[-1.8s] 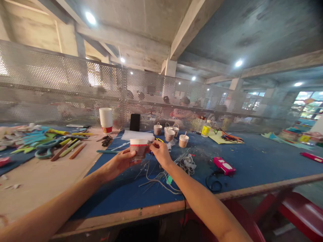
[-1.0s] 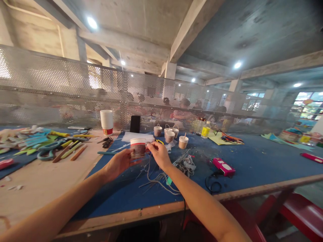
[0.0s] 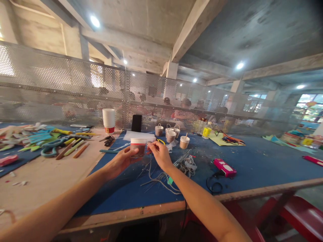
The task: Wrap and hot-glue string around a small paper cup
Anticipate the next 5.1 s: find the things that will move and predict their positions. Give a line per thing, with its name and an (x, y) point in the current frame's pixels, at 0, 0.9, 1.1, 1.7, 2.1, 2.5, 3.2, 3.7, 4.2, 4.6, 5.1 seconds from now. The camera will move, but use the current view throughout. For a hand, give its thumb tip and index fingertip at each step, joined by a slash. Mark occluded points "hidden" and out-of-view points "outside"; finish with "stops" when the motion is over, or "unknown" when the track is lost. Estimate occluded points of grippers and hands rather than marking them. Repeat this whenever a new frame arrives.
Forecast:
blue hot glue gun: hidden (160, 154) (161, 153) (161, 138) (156, 146) stops
left hand: (139, 149)/(144, 146) (136, 150)/(139, 147) (135, 150)/(139, 147) (135, 150)/(140, 147) (134, 150)/(138, 147) (135, 150)/(138, 147) (136, 151)/(138, 148) stops
right hand: (150, 143)/(148, 149) (160, 158)/(168, 159) (162, 156)/(168, 160) (159, 144)/(159, 146) (154, 151)/(154, 152) (153, 153)/(152, 151) (151, 154)/(153, 150) (151, 154)/(154, 150) (152, 154)/(154, 149) stops

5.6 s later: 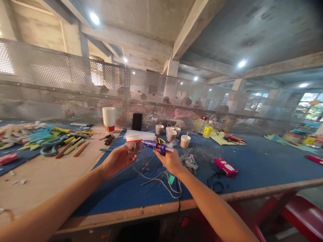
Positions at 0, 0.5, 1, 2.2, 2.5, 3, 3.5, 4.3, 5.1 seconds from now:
blue hot glue gun: (156, 147) (164, 139) (158, 150) (154, 151) stops
length of gray string: (144, 177) (144, 176) (144, 176) (143, 176) (142, 174) (151, 173) stops
right hand: (154, 151)/(157, 148) (163, 142)/(163, 145) (158, 151)/(162, 158) (143, 148)/(147, 149) (138, 154)/(140, 156) (148, 143)/(151, 145) (150, 143)/(149, 143) (149, 143)/(149, 146) (151, 142)/(151, 145)

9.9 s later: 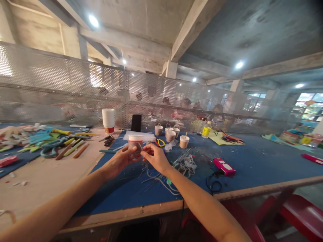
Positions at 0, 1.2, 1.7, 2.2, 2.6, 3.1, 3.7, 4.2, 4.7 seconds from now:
blue hot glue gun: hidden (163, 141) (162, 133) (154, 141) (150, 148) stops
left hand: (137, 149)/(141, 145) (133, 148)/(133, 145) (133, 148)/(136, 145) (134, 148)/(137, 144) (134, 148)/(136, 143) (135, 149)/(137, 145) stops
right hand: (141, 153)/(142, 151) (164, 146)/(168, 151) (162, 141)/(162, 142) (151, 146)/(151, 147) (148, 154)/(150, 152) stops

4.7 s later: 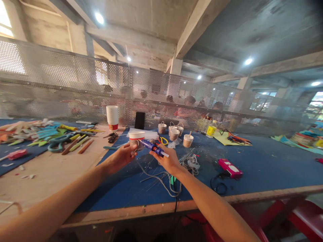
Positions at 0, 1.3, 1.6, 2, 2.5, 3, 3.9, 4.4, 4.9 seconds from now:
blue hot glue gun: (153, 148) (155, 147) (155, 146) (156, 145) (157, 145) (157, 145) (162, 145) (159, 154) (155, 156)
right hand: (151, 153)/(155, 151) (152, 152)/(156, 150) (152, 152)/(156, 150) (153, 151)/(156, 149) (154, 150)/(157, 149) (154, 151)/(156, 150) (161, 147)/(165, 152) (163, 152)/(169, 153) (135, 151)/(136, 153)

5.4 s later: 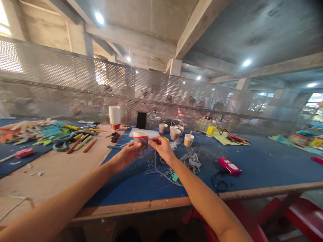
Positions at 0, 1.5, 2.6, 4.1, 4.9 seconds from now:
right hand: (148, 142)/(150, 143) (153, 138)/(154, 141) (154, 139)/(156, 141) stops

